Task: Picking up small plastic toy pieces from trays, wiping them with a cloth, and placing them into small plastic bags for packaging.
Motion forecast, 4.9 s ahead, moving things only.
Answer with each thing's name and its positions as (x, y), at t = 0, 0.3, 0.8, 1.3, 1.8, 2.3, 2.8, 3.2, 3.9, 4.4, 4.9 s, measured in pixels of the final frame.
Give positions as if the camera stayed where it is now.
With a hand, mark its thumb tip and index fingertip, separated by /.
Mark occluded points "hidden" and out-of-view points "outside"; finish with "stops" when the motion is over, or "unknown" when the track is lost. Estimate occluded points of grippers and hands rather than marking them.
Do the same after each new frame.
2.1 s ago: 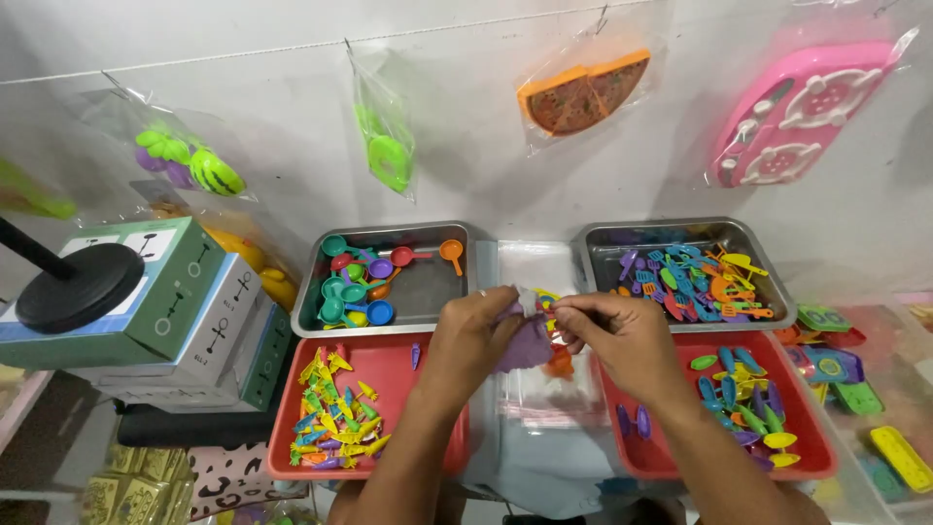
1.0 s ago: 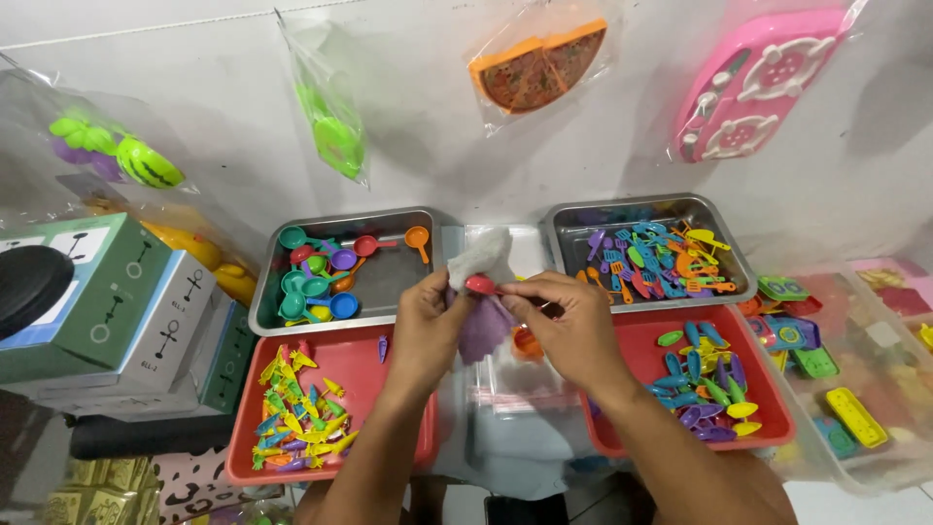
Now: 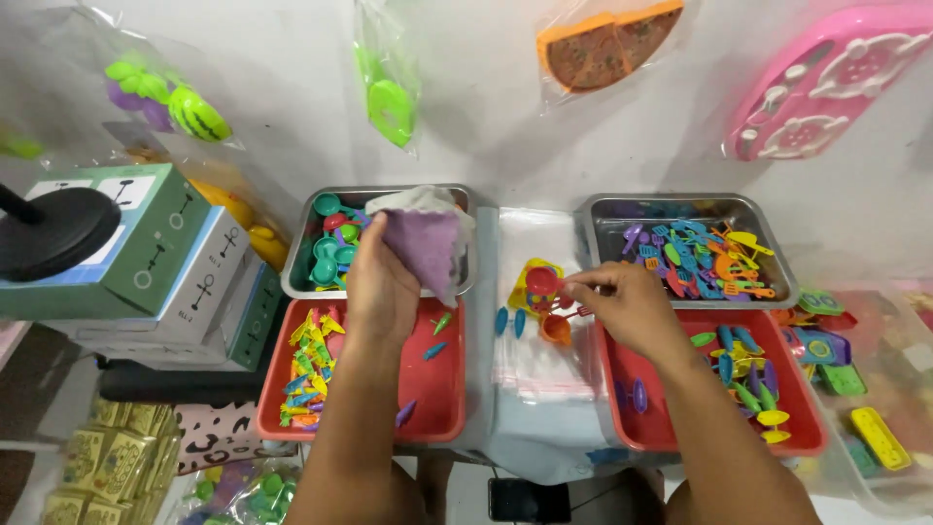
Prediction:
purple and grey cloth: (424, 238) (329, 241) (292, 248) (346, 247) (523, 301) (530, 305) (562, 291) (561, 290) (543, 295) (536, 291) (556, 303)
small red toy pan: (542, 281) (532, 339) stops
small yellow toy vegetables: hidden hidden hidden (426, 351) (510, 248) (552, 272) hidden hidden (553, 276) (553, 281) (580, 253)
left hand: (378, 210)/(401, 199) (304, 223)/(312, 222) (262, 231)/(274, 227) (297, 251)/(313, 231) (501, 263)/(529, 244) (544, 274)/(535, 275) (545, 294)/(547, 279) (549, 295)/(554, 282) (530, 263)/(547, 267) (539, 262)/(543, 263) (565, 277)/(559, 283)
right hand: (573, 296)/(566, 288) (552, 281)/(557, 253) (365, 406)/(361, 389) (464, 353)/(459, 331) (531, 278)/(528, 266) (550, 282)/(551, 262) (564, 288)/(580, 255) (566, 298)/(578, 253) (574, 277)/(568, 268) (551, 297)/(554, 269) (576, 272)/(581, 249)

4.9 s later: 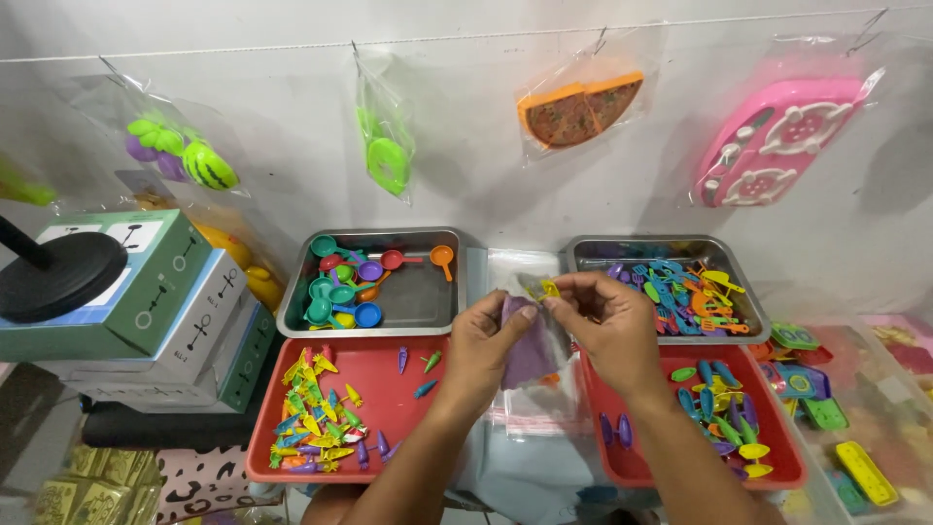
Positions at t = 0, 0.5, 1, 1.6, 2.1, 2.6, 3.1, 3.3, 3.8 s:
purple and grey cloth: (529, 335) (519, 323) (522, 335) (519, 326) (517, 317) (523, 349) (473, 303) (479, 310) (511, 315)
small yellow toy vegetables: (550, 289) (539, 300) (539, 300) (547, 306) (553, 299) (542, 303) (517, 342) (518, 372) (518, 372)
left hand: (537, 312)/(532, 317) (523, 313)/(521, 298) (526, 314)/(519, 324) (508, 306)/(520, 283) (506, 303)/(522, 293) (522, 314)/(525, 326) (416, 268)/(445, 259) (455, 281)/(454, 273) (496, 301)/(490, 274)
right hand: (549, 306)/(553, 285) (543, 315)/(537, 302) (544, 314)/(539, 305) (550, 317)/(547, 312) (557, 306)/(554, 305) (539, 319)/(537, 317) (531, 348)/(535, 337) (544, 293)/(534, 326) (539, 310)/(536, 301)

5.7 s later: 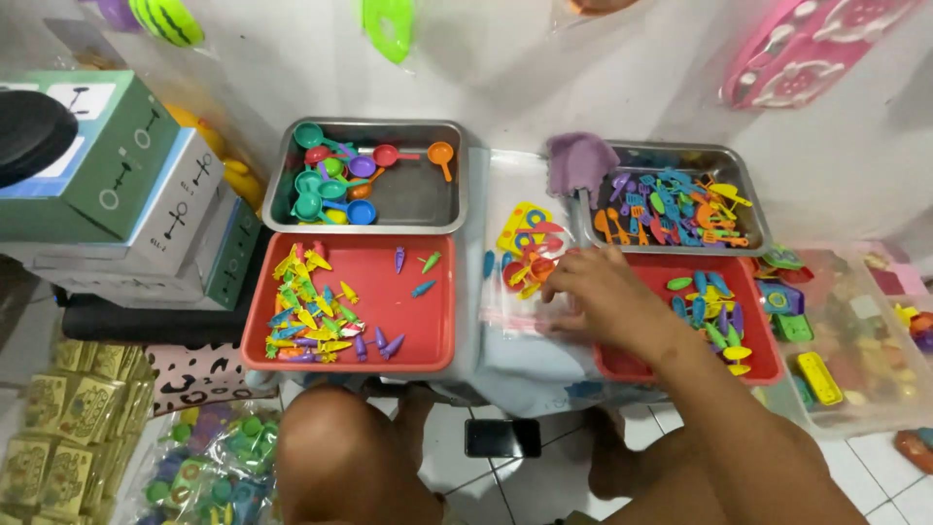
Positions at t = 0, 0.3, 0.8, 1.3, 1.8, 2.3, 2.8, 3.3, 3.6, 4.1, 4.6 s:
clear plastic bag: (519, 255) (519, 255) (519, 255) (519, 255) (519, 255) (519, 255) (531, 279) (552, 287) (582, 274) (536, 317) (547, 290)
left hand: outside/(613, 516) (553, 341)/(560, 338) (526, 341)/(531, 320) (510, 317)/(517, 315) (508, 309)/(515, 301) (518, 310)/(517, 313) (527, 313)/(528, 320) (536, 279)/(534, 287) (544, 252)/(553, 232) (518, 239)/(519, 232) (540, 222)/(545, 212)
right hand: (552, 333)/(551, 304) (566, 333)/(591, 289) (593, 327)/(617, 326) (553, 330)/(550, 311) (539, 301)/(536, 284) (521, 302)/(517, 272) (517, 287)/(517, 269) (521, 276)/(519, 259) (527, 272)/(516, 257) (566, 277)/(539, 233) (589, 239)/(597, 205)

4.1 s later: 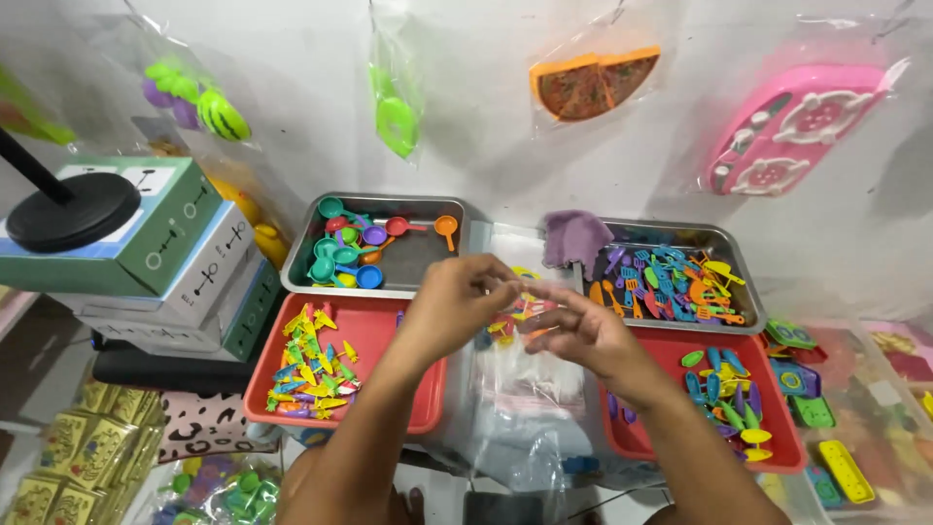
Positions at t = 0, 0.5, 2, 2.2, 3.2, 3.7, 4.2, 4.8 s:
clear plastic bag: (528, 365) (539, 340) (514, 242) (480, 200) (466, 210) (511, 225) (529, 241) (548, 258)
yellow toy stove with blue burners: (525, 280) (525, 280) (525, 280) (525, 280) (529, 239) (539, 266) (557, 274) (559, 279)
left hand: (509, 290)/(512, 284) (527, 276)/(533, 268) (485, 247)/(490, 235) (441, 230)/(449, 226) (446, 236)/(458, 231) (520, 273)/(514, 250) (543, 293)/(534, 269) (545, 304)/(535, 283)
right hand: (556, 328)/(536, 288) (575, 293)/(584, 264) (539, 315)/(536, 285) (552, 275)/(555, 252) (497, 283)/(564, 191) (537, 284)/(575, 230) (563, 278)/(565, 259) (566, 285)/(570, 246)

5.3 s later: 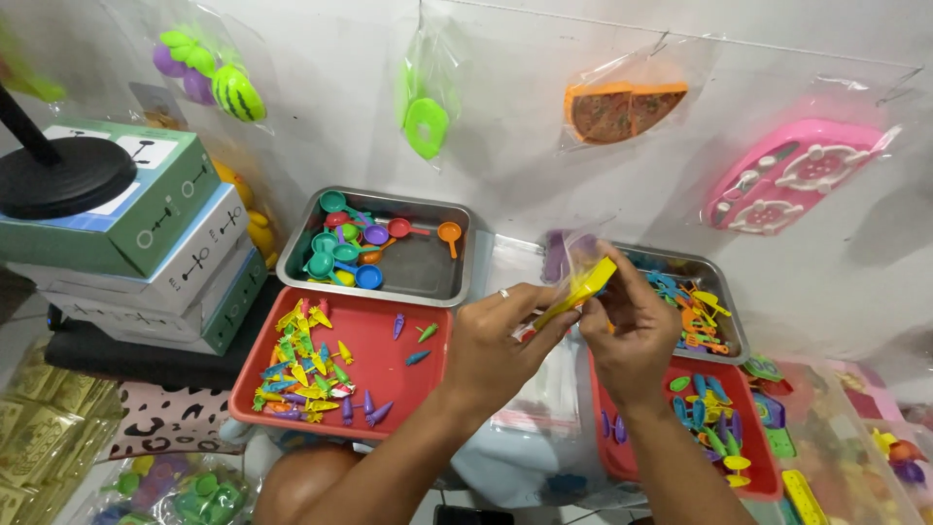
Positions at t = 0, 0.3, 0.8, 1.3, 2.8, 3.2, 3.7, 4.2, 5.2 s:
clear plastic bag: (569, 262) (573, 261) (573, 256) (534, 268) (547, 362) (541, 362) (551, 366) (549, 370) (545, 379)
yellow toy stove with blue burners: (577, 292) (589, 288) (592, 288) (577, 293) (630, 298) (616, 297) (616, 305) (613, 305) (602, 310)
left hand: (573, 315)/(568, 300) (573, 315)/(566, 303) (573, 317)/(572, 301) (565, 311)/(560, 285) (574, 327)/(587, 319) (574, 329)/(585, 317) (572, 326)/(586, 319) (571, 318)/(576, 310) (568, 313)/(578, 311)
right hand: (581, 301)/(600, 250) (585, 307)/(609, 251) (582, 305)/(612, 251) (581, 311)/(609, 260) (630, 295)/(642, 253) (615, 289)/(630, 243) (607, 282)/(612, 250) (606, 276)/(610, 249) (588, 291)/(596, 257)

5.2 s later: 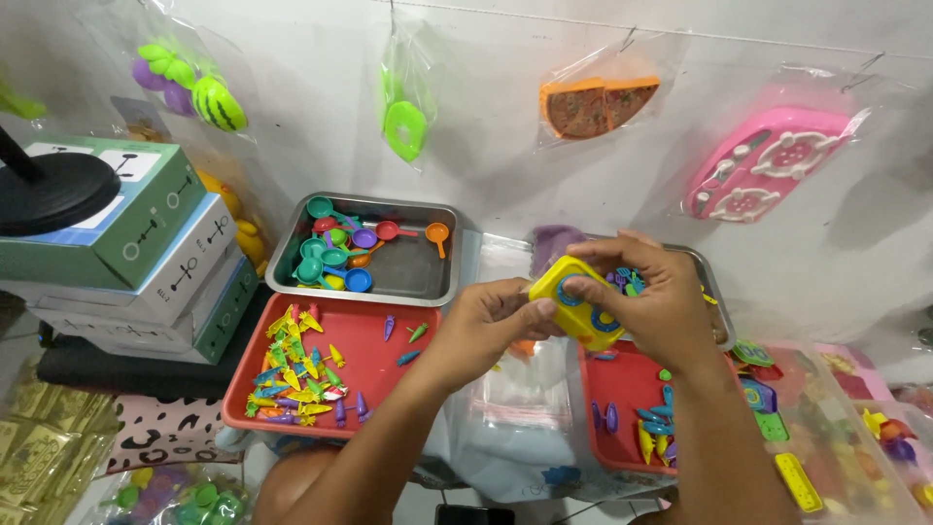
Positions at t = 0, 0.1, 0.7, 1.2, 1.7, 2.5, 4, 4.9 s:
clear plastic bag: (528, 372) (527, 375) (542, 367) (534, 353) (534, 346) (542, 343) (584, 213) (538, 283)
yellow toy stove with blue burners: (577, 302) (577, 302) (563, 293) (557, 292) (550, 305) (551, 355) (540, 319) (530, 341)
left hand: (547, 306)/(558, 305) (551, 317)/(558, 305) (543, 297)/(548, 268) (542, 292)/(546, 264) (541, 288)/(550, 272) (550, 344)/(556, 278) (535, 294)/(540, 281) (541, 294)/(543, 279)
right hand: (566, 284)/(573, 251) (564, 287)/(574, 250) (572, 284)/(566, 248) (584, 295)/(588, 265) (611, 281)/(606, 271) (577, 303)/(581, 295) (566, 311)/(566, 299) (558, 340)/(558, 326)

